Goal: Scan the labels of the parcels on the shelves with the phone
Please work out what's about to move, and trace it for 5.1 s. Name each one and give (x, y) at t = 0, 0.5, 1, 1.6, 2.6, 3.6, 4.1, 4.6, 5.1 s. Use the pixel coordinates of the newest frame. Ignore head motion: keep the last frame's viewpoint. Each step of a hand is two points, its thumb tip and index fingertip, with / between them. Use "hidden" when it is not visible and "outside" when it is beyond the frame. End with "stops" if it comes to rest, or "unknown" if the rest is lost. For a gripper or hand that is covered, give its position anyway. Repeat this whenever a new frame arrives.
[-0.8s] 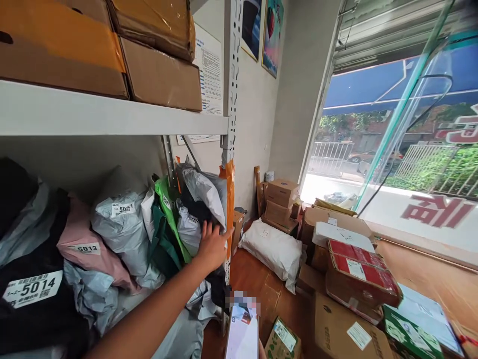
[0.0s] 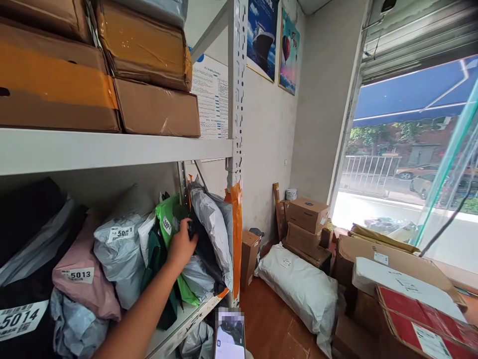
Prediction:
smartphone: hidden hidden (200, 233) (218, 225) (235, 333) (204, 301) (204, 301) stops
black plastic parcel: (204, 244) (202, 247) (183, 232) (191, 250) (185, 258) (174, 246) stops
whitish-grey plastic parcel: (214, 227) (214, 227) (214, 227) (205, 215) (221, 226) stops
left hand: (195, 235)/(191, 223) (194, 239)/(191, 234) (196, 234)/(192, 227) (171, 257)/(167, 239) (156, 272)/(161, 256) stops

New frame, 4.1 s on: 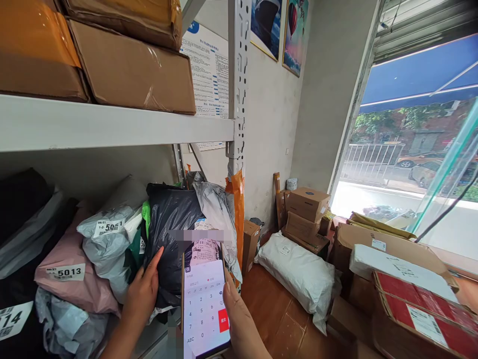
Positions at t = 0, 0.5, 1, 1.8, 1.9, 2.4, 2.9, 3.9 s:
smartphone: (205, 299) (206, 297) (206, 295) (201, 280) (201, 281) (201, 288) (207, 286) (209, 286)
black plastic parcel: (172, 239) (171, 240) (172, 240) (177, 236) (177, 233) (179, 241) (172, 252) (172, 254)
left hand: (155, 268)/(160, 250) (156, 268)/(160, 250) (155, 268)/(160, 251) (179, 224)/(181, 222) (185, 223)/(186, 227) (187, 218)/(186, 220) (176, 235)/(186, 227) (177, 236)/(182, 234)
right hand: (224, 278)/(206, 262) (225, 277)/(208, 261) (227, 274)/(214, 257) (214, 271)/(206, 258) (213, 272)/(206, 259) (213, 281)/(204, 264) (223, 270)/(211, 258) (227, 269)/(213, 256)

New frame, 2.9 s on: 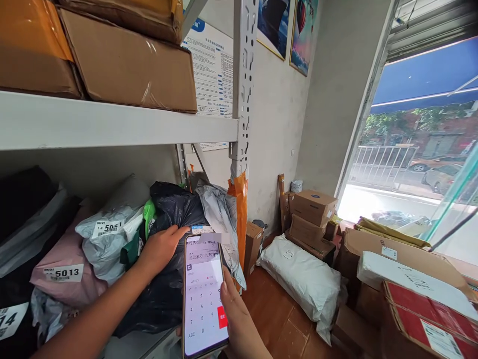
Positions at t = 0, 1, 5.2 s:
black plastic parcel: (172, 254) (171, 257) (172, 241)
whitish-grey plastic parcel: (223, 221) (223, 221) (200, 228)
left hand: (176, 237)/(187, 229) (177, 238)/(183, 236) (171, 253)/(158, 269)

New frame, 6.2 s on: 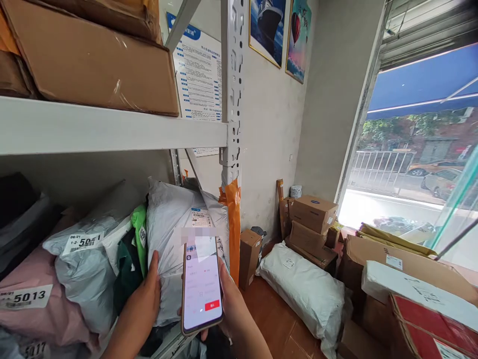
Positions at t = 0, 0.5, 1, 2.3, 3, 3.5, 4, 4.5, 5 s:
smartphone: (202, 281) (198, 263) (197, 262) hidden (270, 334) outside outside hidden hidden
whitish-grey plastic parcel: (179, 237) (174, 240) (174, 240) (184, 251) (192, 225) (203, 224) stops
left hand: (156, 276)/(151, 258) (157, 275)/(153, 256) (158, 275)/(153, 256) (160, 274)/(155, 253) (201, 263)/(217, 242) outside outside outside unknown
right hand: (220, 261)/(196, 262) (216, 246)/(195, 245) (215, 247)/(194, 247) unknown

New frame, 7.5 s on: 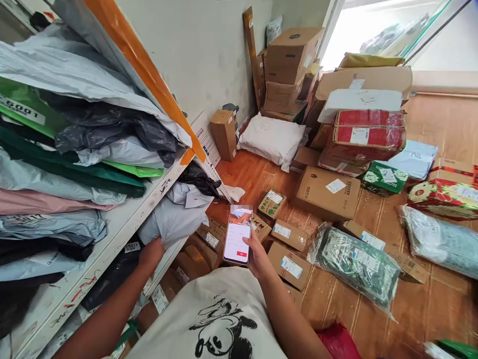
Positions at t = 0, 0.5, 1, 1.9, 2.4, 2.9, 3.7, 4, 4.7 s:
smartphone: (238, 235) (235, 225) (227, 220) (194, 193) (188, 186) (189, 185) (220, 227) (218, 235) (217, 222)
large grey plastic parcel: (172, 219) (172, 224) (176, 230) (178, 223) (171, 231) (172, 241) (176, 234) (173, 231) (175, 230)
left hand: (161, 244)/(164, 244) (157, 253)/(160, 257) (175, 265)/(175, 267) (183, 219)/(163, 212) (167, 253)/(170, 257) (174, 279)/(176, 281) (204, 216)/(204, 214) (205, 221)/(200, 221) (197, 213)/(201, 197)
right hand: (242, 238)/(242, 225) (238, 226)/(236, 215) (232, 221)/(226, 214) (189, 190)/(190, 189) (189, 184)/(187, 179) (189, 184)/(187, 180) (216, 230)/(216, 226) (217, 237)/(216, 232) (218, 227)/(216, 218)

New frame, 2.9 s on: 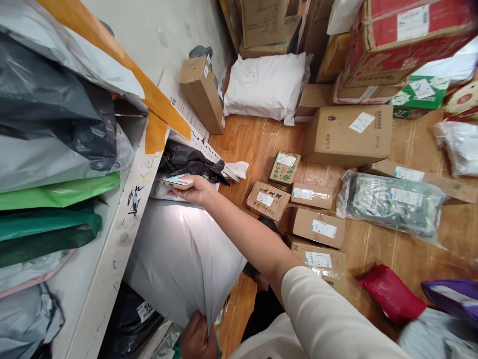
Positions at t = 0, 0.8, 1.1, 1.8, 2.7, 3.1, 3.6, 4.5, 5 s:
smartphone: (178, 182) (242, 224) (244, 236) (236, 219) (235, 219) (227, 209) stops
large grey plastic parcel: (185, 261) (187, 255) (183, 250) (186, 248) (190, 247) (195, 240) stops
left hand: (206, 317)/(209, 317) (216, 216)/(215, 212) (219, 222)/(213, 222) (205, 213)/(202, 191) (207, 211)/(202, 190) (205, 213)/(200, 192) stops
right hand: (178, 181)/(173, 176) (240, 231)/(237, 224) (244, 241)/(238, 231) (242, 228)/(233, 213) (239, 218)/(231, 217) (233, 199)/(223, 208) (231, 198)/(219, 205) (230, 198)/(221, 207) (231, 203)/(221, 207)

